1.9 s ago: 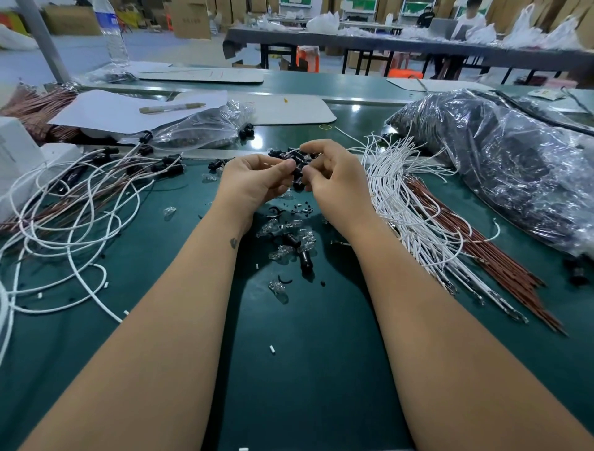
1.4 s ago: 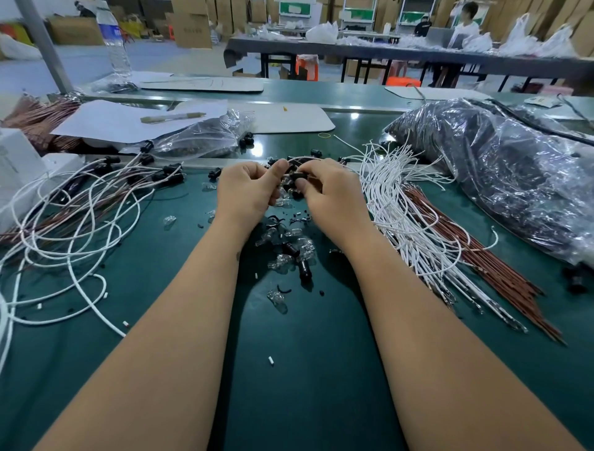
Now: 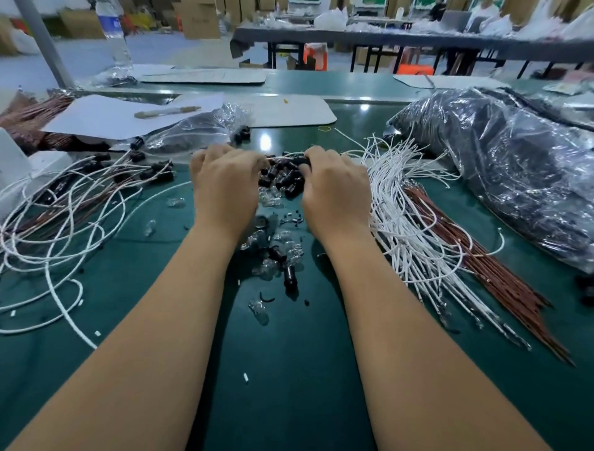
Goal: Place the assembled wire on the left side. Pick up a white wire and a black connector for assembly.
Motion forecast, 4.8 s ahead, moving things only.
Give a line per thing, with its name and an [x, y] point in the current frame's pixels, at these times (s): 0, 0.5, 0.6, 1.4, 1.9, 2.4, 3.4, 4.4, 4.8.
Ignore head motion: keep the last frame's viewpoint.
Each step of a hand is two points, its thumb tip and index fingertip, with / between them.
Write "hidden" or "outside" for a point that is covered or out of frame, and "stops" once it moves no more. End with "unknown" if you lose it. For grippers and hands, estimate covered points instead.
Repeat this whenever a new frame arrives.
black connector socket: [302, 161] [306, 156] [303, 160] [295, 169] [294, 169] [297, 176] [297, 177] [293, 177] [297, 180]
white wire: [176, 186] [173, 132] [171, 145] [163, 200] [161, 201] [163, 203] [164, 211] stops
left hand: [256, 154]/[259, 161] [264, 159]/[272, 129] [273, 155]/[279, 149] [283, 172]/[287, 172] [284, 172]/[286, 170] [283, 176]/[285, 178] [282, 179]/[285, 180] [291, 179]/[290, 181] [286, 180]/[293, 180]
right hand: [308, 158]/[309, 154] [307, 161]/[305, 150] [304, 162]/[299, 155] [309, 167]/[304, 164] [308, 164]/[303, 164] [314, 169]/[308, 168] [316, 169]/[308, 168] [298, 177]/[296, 173] [306, 176]/[304, 172]

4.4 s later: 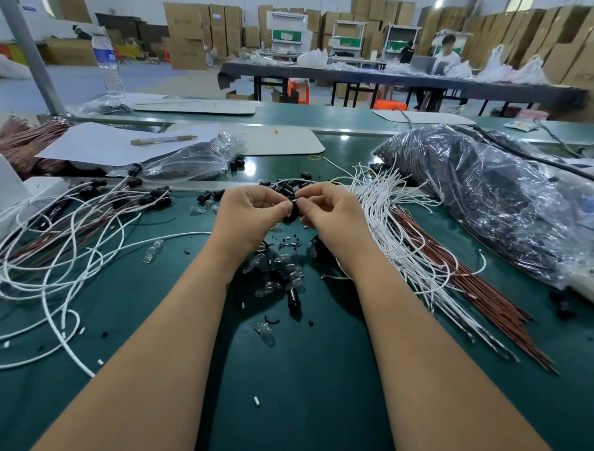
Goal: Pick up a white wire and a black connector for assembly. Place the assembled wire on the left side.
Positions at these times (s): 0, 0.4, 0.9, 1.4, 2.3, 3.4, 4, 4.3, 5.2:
black connector socket: [293, 202] [297, 205] [312, 202] [307, 202] [298, 201] [287, 190] [294, 199] [294, 197] [286, 198]
white wire: [167, 236] [167, 239] [173, 237] [177, 237] [175, 234] [164, 230] [165, 231] [164, 232] [153, 239]
brown wire: hidden hidden hidden [401, 196] [444, 194] [403, 186] [372, 184] [367, 183] [273, 202]
left hand: [291, 204]/[291, 206] [287, 205]/[293, 205] [306, 207]/[304, 207] [300, 205]/[300, 208] [289, 202]/[290, 205] [281, 195]/[280, 195] [285, 204]/[287, 204] stops
right hand: [298, 202]/[296, 198] [305, 201]/[303, 198] [415, 205]/[413, 194] [415, 198]/[407, 211] [400, 149]/[392, 146] [343, 184]/[338, 181] [312, 192]/[308, 192] [313, 181]/[294, 186] [288, 196]/[287, 193]

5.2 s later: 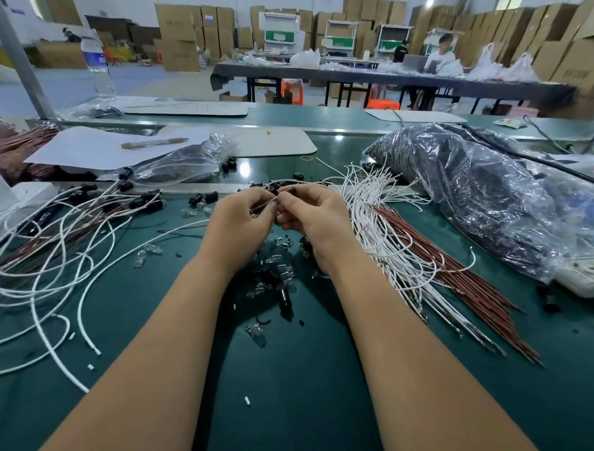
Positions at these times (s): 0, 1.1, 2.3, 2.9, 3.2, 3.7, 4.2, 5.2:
black connector socket: [277, 199] [284, 197] [281, 203] [282, 199] [281, 202] [244, 183] [269, 198] [266, 188]
white wire: [144, 243] [143, 243] [145, 243] [145, 244] [136, 248] [123, 249] [132, 253] [129, 256]
brown wire: [265, 204] [256, 210] [190, 239] [191, 238] [186, 240] [171, 250] [177, 246] [181, 238]
left hand: [274, 203]/[279, 202] [274, 204]/[274, 210] [273, 208]/[276, 208] [274, 203]/[275, 210] [270, 209]/[277, 202] [239, 192]/[241, 196] [264, 202]/[271, 200] [259, 194]/[264, 189]
right hand: [279, 197]/[278, 194] [300, 195]/[295, 193] [307, 195]/[317, 174] [297, 200]/[291, 164] [289, 193]/[297, 170] [249, 253]/[242, 250] [292, 194]/[293, 190] [281, 193]/[283, 197]

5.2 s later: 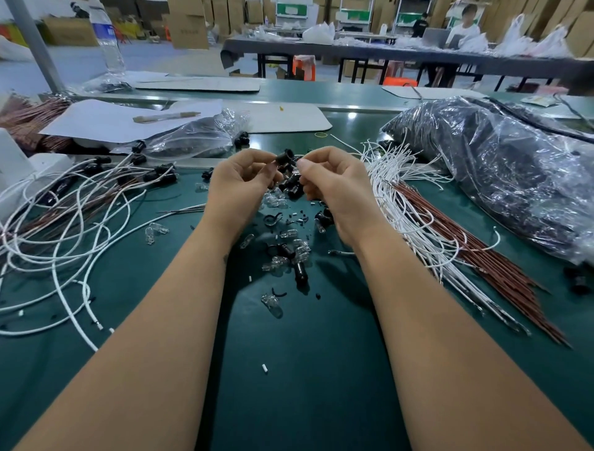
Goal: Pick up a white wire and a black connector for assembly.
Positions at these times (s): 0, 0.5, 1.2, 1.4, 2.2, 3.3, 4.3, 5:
black connector socket: [281, 160] [293, 179] [296, 180] [297, 180] [296, 176] [292, 175] [296, 176] [287, 178]
white wire: [144, 226] [144, 229] [146, 230] [146, 231] [146, 233] [142, 243] [142, 246] [146, 237]
brown wire: [195, 210] [199, 216] [204, 216] [200, 217] [201, 216] [196, 228] [187, 235] [201, 195]
left hand: [274, 167]/[280, 161] [287, 180]/[287, 178] [292, 182]/[296, 180] [286, 182]/[290, 179] [283, 179]/[288, 175] [287, 183]/[284, 188] [290, 187]/[289, 181] [279, 179]/[279, 179]
right hand: [297, 165]/[299, 169] [300, 175]/[305, 187] [301, 178]/[305, 192] [303, 176]/[309, 189] [310, 169]/[309, 170] [309, 174]/[294, 159] [296, 186]/[291, 176] [295, 179]/[296, 177]

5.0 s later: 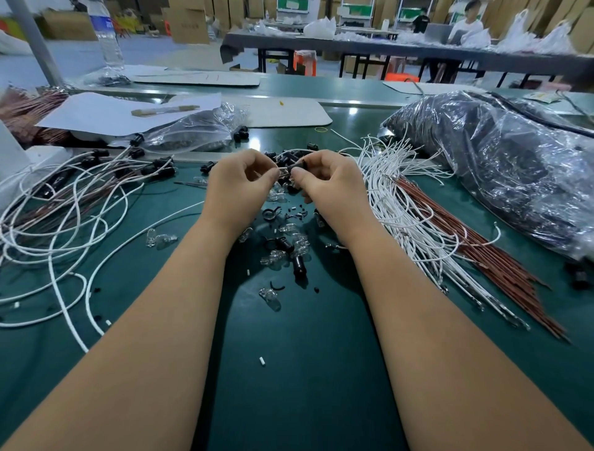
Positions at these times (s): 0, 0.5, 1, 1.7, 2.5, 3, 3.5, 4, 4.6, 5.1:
black connector socket: [286, 171] [292, 176] [291, 173] [293, 170] [296, 170] [292, 172] [293, 174] [291, 172] [292, 159] [300, 155]
brown wire: [200, 188] [202, 192] [198, 193] [195, 199] [196, 212] [190, 217] [185, 216] [193, 208] [195, 222] [201, 219]
left hand: [278, 172]/[278, 172] [288, 175]/[288, 175] [283, 175]/[287, 177] [279, 173]/[285, 172] [286, 176]/[287, 176] [281, 177]/[283, 175] [281, 180]/[287, 174] [282, 174]/[281, 175] [289, 171]/[288, 172] [289, 169]/[297, 164]
right hand: [294, 172]/[296, 170] [297, 176]/[296, 175] [300, 171]/[300, 171] [314, 159]/[311, 159] [313, 160]/[307, 161] [308, 168]/[306, 170] [310, 166]/[305, 168] [307, 163]/[300, 164] [297, 168]/[294, 145] [302, 166]/[304, 154]

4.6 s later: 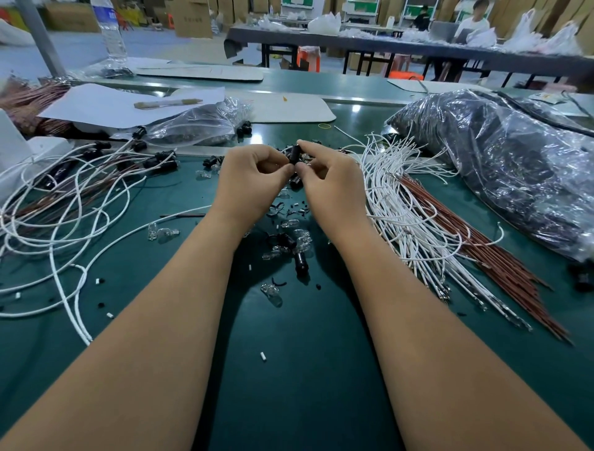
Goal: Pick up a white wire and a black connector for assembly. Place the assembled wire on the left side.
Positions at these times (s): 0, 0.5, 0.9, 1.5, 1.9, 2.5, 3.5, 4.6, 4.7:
black connector socket: [295, 154] [303, 151] [293, 161] [297, 172] [299, 173] [338, 140] [165, 153] stops
white wire: [144, 227] [149, 227] [148, 220] [145, 220] [143, 222] [120, 248] [52, 191] stops
brown wire: [197, 216] [203, 213] [199, 199] [198, 200] [199, 200] [289, 154] [108, 178] stops
white wire: hidden hidden hidden hidden hidden hidden [410, 153] [321, 132] [307, 143]
left hand: [292, 167]/[291, 168] [292, 164]/[301, 160] [283, 169]/[289, 171] [286, 173]/[291, 173] [290, 174]/[291, 177] [275, 158]/[285, 168] [255, 173]/[245, 140] [271, 169]/[256, 138] [272, 164]/[264, 111]
right hand: [300, 164]/[298, 140] [305, 162]/[308, 150] [320, 151]/[319, 153] [310, 161]/[308, 166] [309, 163]/[307, 171] [347, 140]/[349, 137] [432, 146]/[426, 127] [344, 148]/[339, 146] [331, 157]/[320, 153]

